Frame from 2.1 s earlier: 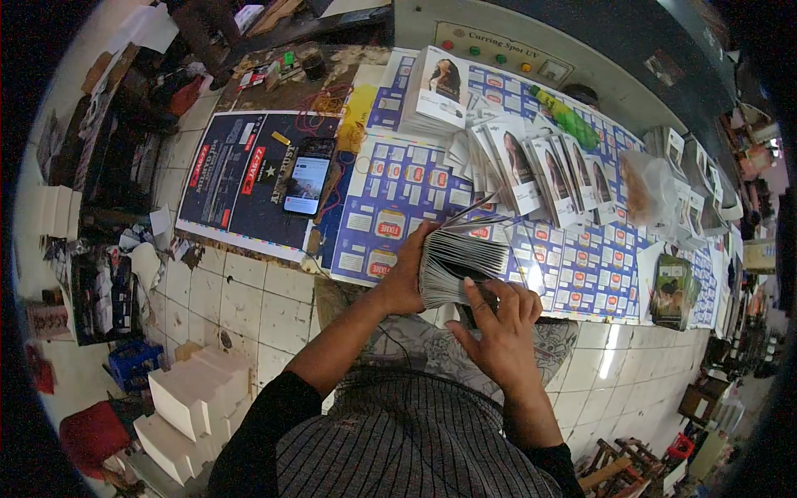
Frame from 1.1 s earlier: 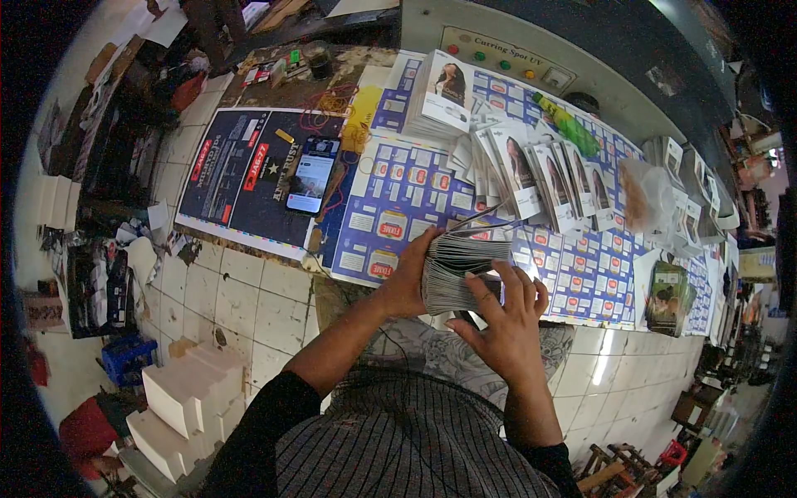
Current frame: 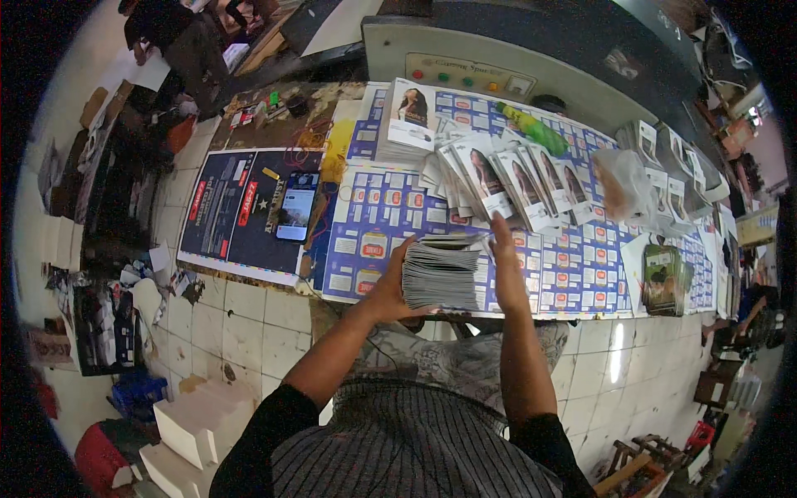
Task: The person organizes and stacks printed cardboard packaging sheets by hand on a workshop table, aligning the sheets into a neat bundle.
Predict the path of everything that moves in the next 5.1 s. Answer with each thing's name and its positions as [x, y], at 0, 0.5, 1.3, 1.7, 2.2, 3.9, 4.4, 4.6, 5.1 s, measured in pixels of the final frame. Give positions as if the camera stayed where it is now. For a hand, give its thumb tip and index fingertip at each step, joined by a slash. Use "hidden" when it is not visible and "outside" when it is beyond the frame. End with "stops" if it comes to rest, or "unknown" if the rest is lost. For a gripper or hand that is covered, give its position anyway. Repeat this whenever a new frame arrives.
thick stack of printed sheets: [442, 271] [441, 270] [405, 253] [470, 270] [528, 317] [561, 278] [578, 275] stops
left hand: [433, 308]/[413, 234] [437, 315]/[409, 240] [418, 282]/[416, 266] [485, 282]/[479, 252] [533, 333]/[536, 286] [478, 261]/[470, 238] [407, 256]/[402, 236] stops
right hand: [503, 242]/[489, 213] [492, 258]/[463, 234] [425, 289]/[444, 246] [499, 284]/[496, 270] [557, 324]/[549, 299] [579, 281]/[576, 284] [597, 269]/[600, 279] [598, 267]/[606, 275] [600, 275]/[611, 272]

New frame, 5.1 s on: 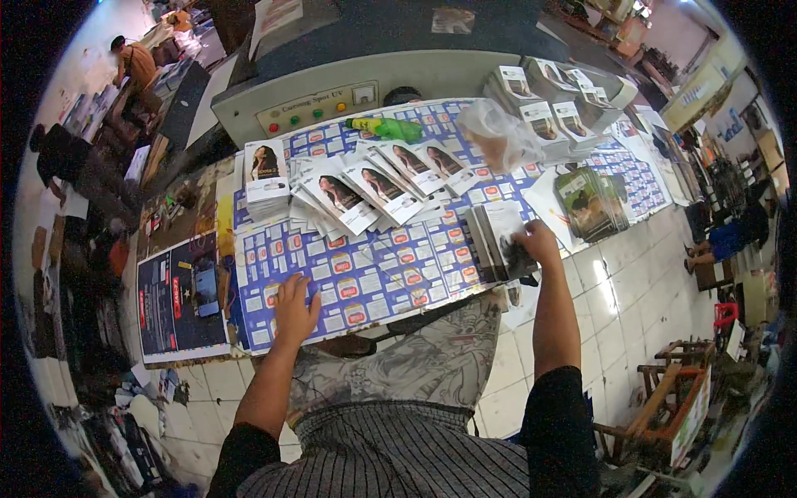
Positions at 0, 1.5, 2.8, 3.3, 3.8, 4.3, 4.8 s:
small bundle of printed sheets: hidden [343, 291] [330, 298] stops
left hand: [316, 293]/[305, 277] [331, 297]/[326, 275] [314, 306]/[311, 279] [321, 323]/[309, 274] [320, 328]/[311, 277] unknown
right hand: [514, 231]/[527, 223] [365, 284]/[369, 267] [326, 306]/[320, 272] unknown

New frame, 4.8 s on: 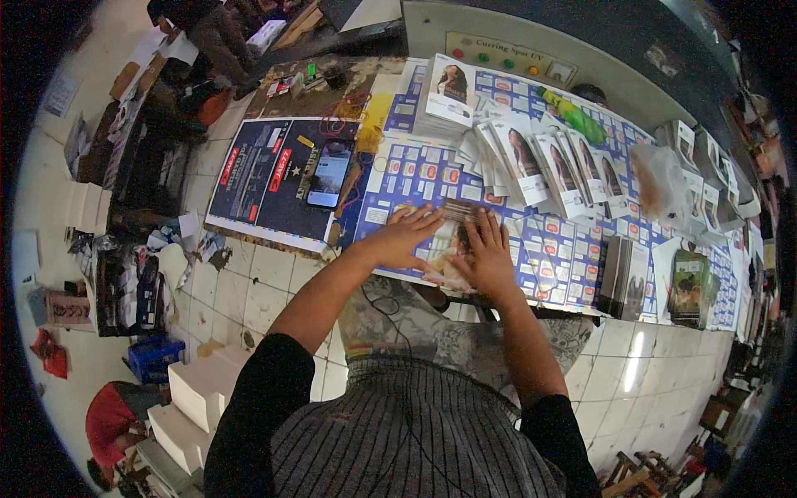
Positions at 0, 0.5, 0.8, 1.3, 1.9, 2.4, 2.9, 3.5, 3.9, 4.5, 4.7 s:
small bundle of printed sheets: [453, 243] [453, 244] [452, 244] [451, 243] [449, 243] [447, 244] [448, 243] [448, 240] [523, 170] [565, 177] [565, 177]
left hand: [426, 267]/[441, 216] [425, 268]/[440, 216] [424, 266]/[440, 216] [423, 267]/[441, 214] [418, 266]/[465, 223] [415, 263]/[462, 223] [414, 265]/[461, 222] [418, 264]/[435, 226] [421, 270]/[430, 221] [424, 267]/[431, 220] [444, 268]/[448, 229]

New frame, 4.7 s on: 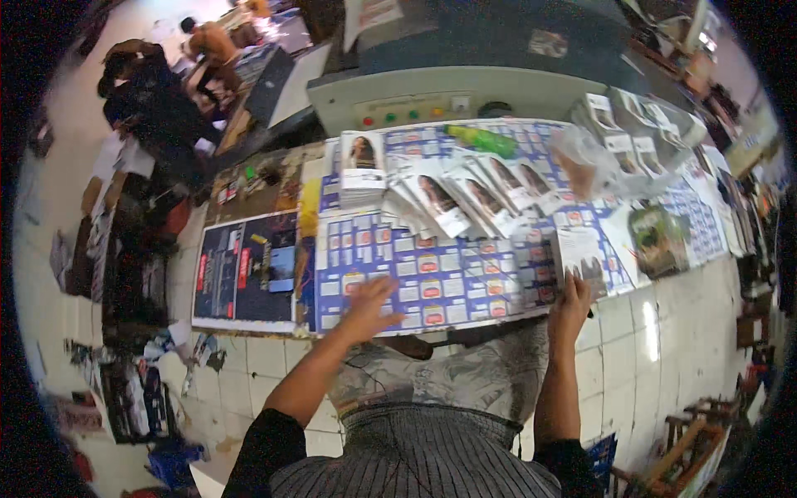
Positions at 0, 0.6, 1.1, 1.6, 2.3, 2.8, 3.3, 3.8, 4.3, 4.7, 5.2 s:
small bundle of printed sheets: [580, 258] [396, 292] [395, 298] [417, 287] [410, 289] [420, 292] [409, 293] stops
left hand: [403, 317]/[397, 282] [384, 307]/[401, 299] [371, 304]/[381, 290] [391, 291]/[395, 267] [418, 312]/[417, 281] [424, 314]/[425, 284] [392, 295]/[389, 272] [397, 315]/[389, 271] [398, 319]/[388, 271] stops
right hand: [561, 292]/[565, 271] [419, 312]/[434, 281] [417, 307]/[413, 301] [451, 294]/[455, 280] [438, 291]/[430, 283] [435, 289]/[435, 265] [412, 292]/[411, 265] [406, 295]/[409, 266] stops

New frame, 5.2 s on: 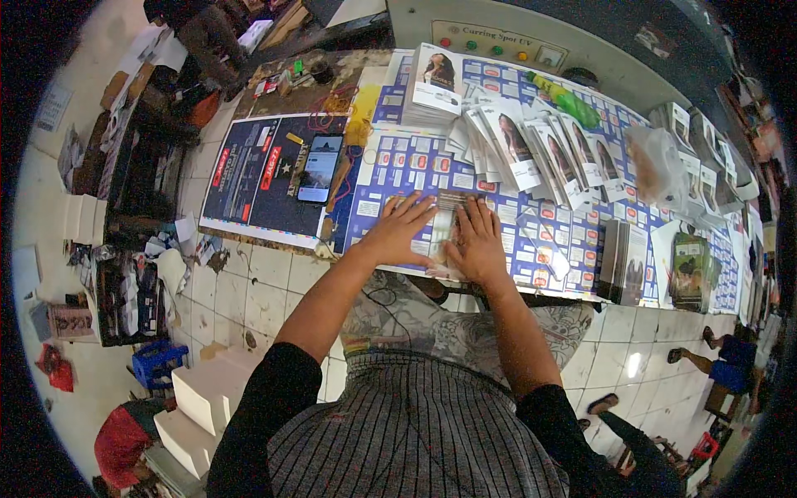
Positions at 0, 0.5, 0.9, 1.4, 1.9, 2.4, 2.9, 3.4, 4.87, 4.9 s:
small bundle of printed sheets: [450, 233] [448, 233] [453, 233] [457, 234] [456, 233] [461, 232] [452, 231] [461, 236] [557, 158] [557, 158]
left hand: [429, 261]/[434, 205] [427, 262]/[433, 206] [426, 262]/[438, 203] [422, 264]/[449, 211] [422, 263]/[451, 211] [417, 261]/[445, 209] [421, 260]/[444, 208] [420, 260]/[446, 208] [417, 258]/[423, 205] [417, 257]/[423, 204]
right hand: [446, 239]/[461, 203] [448, 237]/[460, 203] [513, 233]/[533, 211] [485, 241]/[486, 213] [499, 202]/[498, 177] [480, 254]/[471, 234] [484, 275]/[472, 258] [485, 268]/[475, 250] [605, 232]/[634, 232] [608, 247]/[634, 246]

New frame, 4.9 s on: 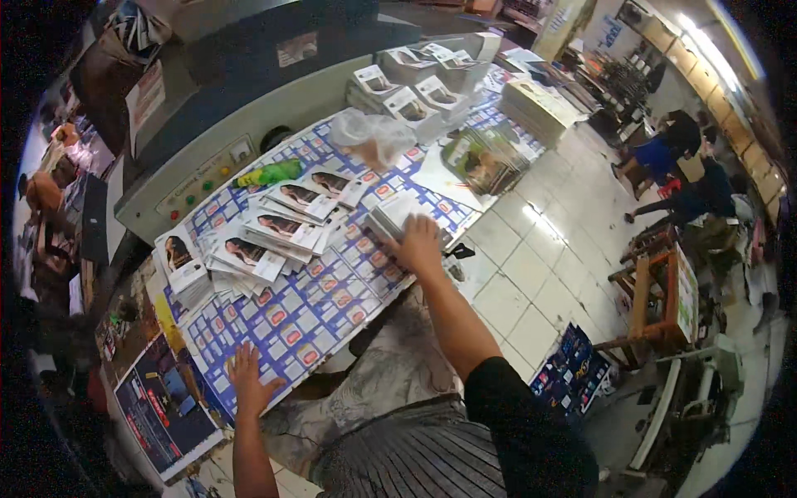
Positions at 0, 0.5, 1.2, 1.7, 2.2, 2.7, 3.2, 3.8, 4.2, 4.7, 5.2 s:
small bundle of printed sheets: [403, 214] [291, 280] [257, 365] [270, 375] [286, 334] [283, 340] [272, 351] stops
left hand: [285, 381]/[254, 345] [289, 361]/[277, 334] [264, 375]/[271, 362] [244, 384]/[261, 360] [277, 354]/[271, 329] [296, 354]/[278, 333] [266, 369]/[253, 351] [283, 379]/[250, 348] stops
right hand: [388, 235]/[406, 209] [328, 313]/[313, 290] [285, 372]/[275, 338] [278, 366]/[277, 362] [303, 312]/[304, 302] [290, 341]/[278, 326] [279, 366]/[261, 340] [281, 371]/[265, 340] [281, 369]/[264, 340] [282, 363]/[266, 340] [278, 363]/[264, 339]

